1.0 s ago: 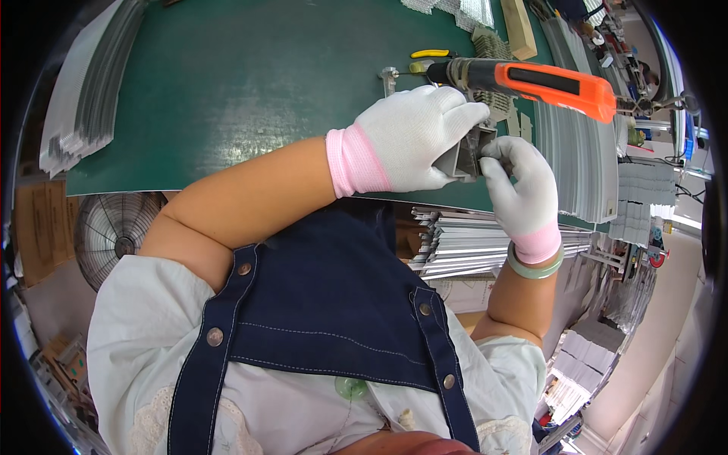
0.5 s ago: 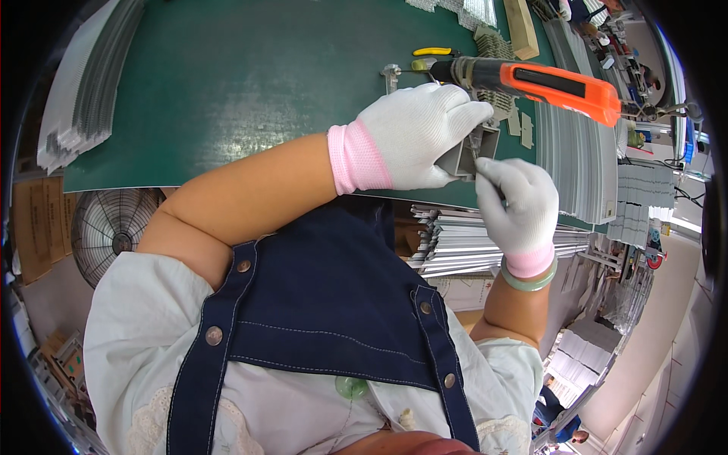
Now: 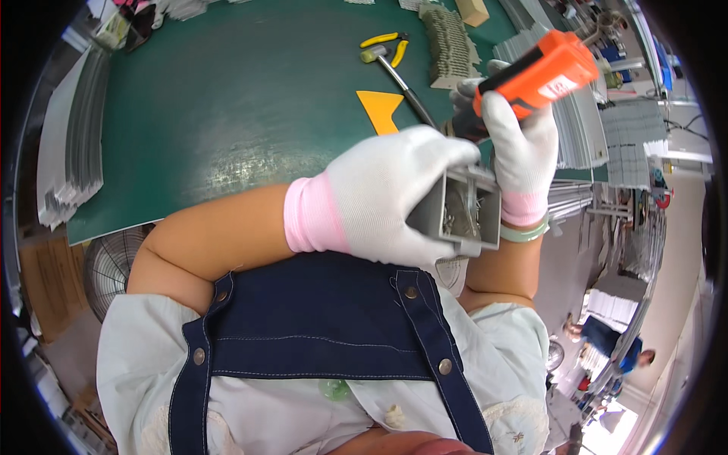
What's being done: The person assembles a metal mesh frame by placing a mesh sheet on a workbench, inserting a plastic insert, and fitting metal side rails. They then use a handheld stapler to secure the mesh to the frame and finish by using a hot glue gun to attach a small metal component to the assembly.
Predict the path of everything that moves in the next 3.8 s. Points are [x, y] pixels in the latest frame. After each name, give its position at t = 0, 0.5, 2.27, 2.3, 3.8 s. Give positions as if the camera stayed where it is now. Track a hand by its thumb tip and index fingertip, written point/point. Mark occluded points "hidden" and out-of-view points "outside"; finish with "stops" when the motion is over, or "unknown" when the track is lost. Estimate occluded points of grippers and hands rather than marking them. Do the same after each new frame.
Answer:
gray aluminum frame assembly: [461, 212] [458, 241] [420, 165] [416, 167] [420, 157]
orange and black electric screwdriver: [523, 86] [514, 138] [458, 66] stops
left hand: [439, 236]/[476, 152] [437, 259]/[476, 191] [403, 182]/[427, 120] [405, 185]/[430, 124] [400, 173]/[425, 115]
right hand: [478, 91]/[490, 73] [479, 148]/[493, 141] [429, 158]/[427, 144] [434, 160]/[430, 145] [439, 185]/[437, 162]

